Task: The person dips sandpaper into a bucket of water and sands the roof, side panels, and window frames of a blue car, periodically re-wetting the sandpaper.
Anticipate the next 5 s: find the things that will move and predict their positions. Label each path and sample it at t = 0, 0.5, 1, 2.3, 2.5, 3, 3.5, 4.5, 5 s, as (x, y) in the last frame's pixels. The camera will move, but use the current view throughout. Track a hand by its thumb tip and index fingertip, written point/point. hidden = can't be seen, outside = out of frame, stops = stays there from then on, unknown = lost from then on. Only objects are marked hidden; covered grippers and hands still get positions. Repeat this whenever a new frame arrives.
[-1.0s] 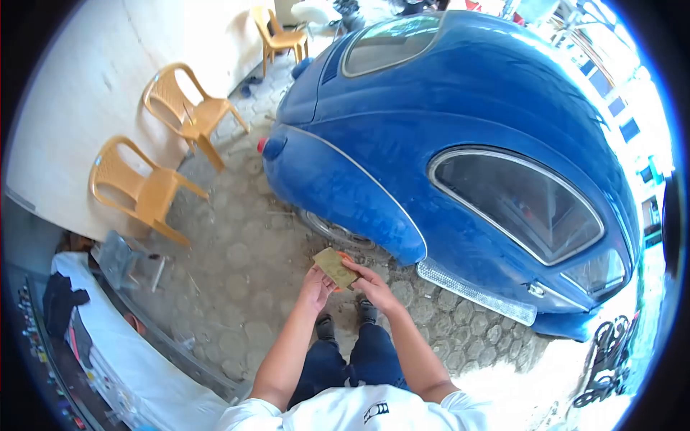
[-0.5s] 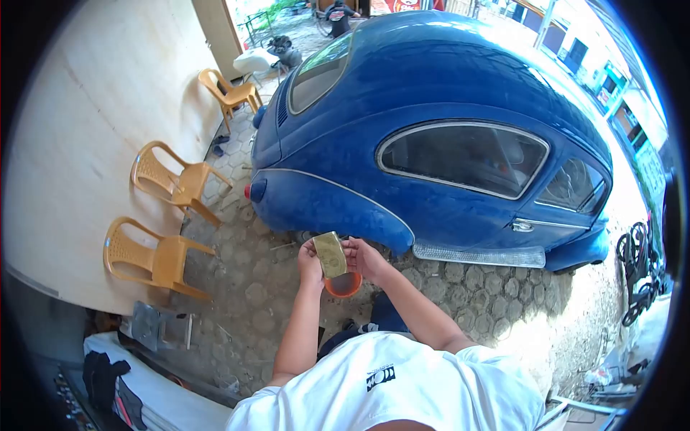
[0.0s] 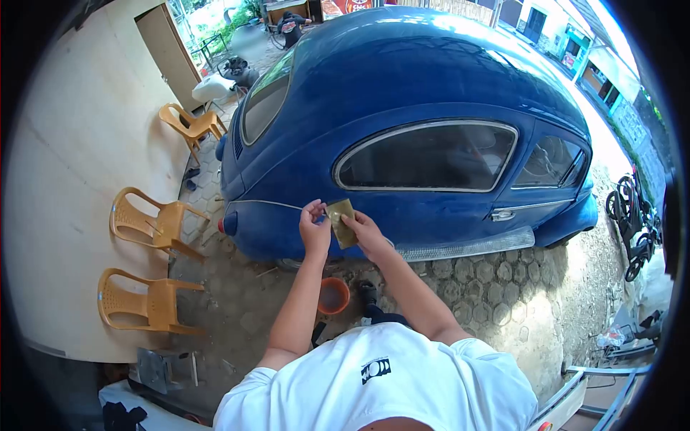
olive-brown sandpaper sheet: (343, 223) (395, 117) (340, 142) (323, 159) (320, 161) (319, 190) (324, 185) (324, 188) (305, 199)
left hand: (329, 212)/(320, 202) (345, 147)/(326, 132) (304, 154)/(302, 145) (288, 152)/(299, 149) (291, 154)/(300, 148) (293, 156)/(299, 148) (296, 158)/(299, 148) (297, 162)/(300, 151) (302, 202)/(300, 192)
right hand: (343, 216)/(338, 213) (389, 130)/(396, 113) (331, 153)/(338, 134) (306, 184)/(296, 170) (329, 168)/(318, 150) (327, 202)/(315, 186) (311, 195)/(329, 183) (317, 199)/(324, 201) (309, 195)/(315, 194)

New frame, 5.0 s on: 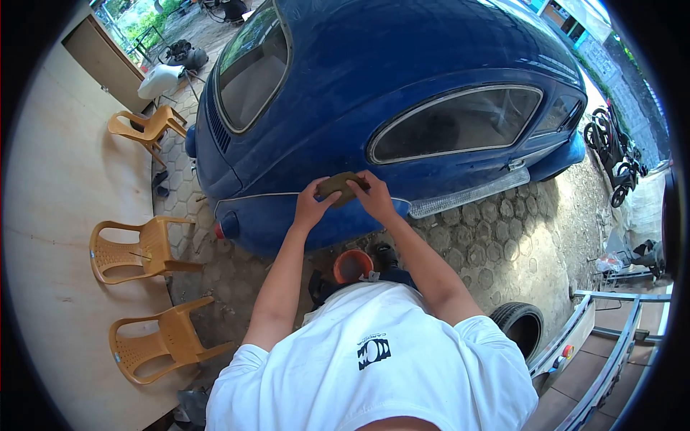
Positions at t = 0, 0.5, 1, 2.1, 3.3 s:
olive-brown sandpaper sheet: (342, 187) (345, 147) (342, 146) (322, 155) (297, 169)
left hand: (340, 192)/(330, 179) (333, 152)/(327, 152) (327, 149)/(321, 149) (311, 166)/(308, 169) (279, 211)/(264, 212)
right hand: (349, 183)/(354, 179) (350, 173)/(362, 152) (336, 179)/(344, 150) (324, 178)/(318, 155) (315, 184)/(297, 174)

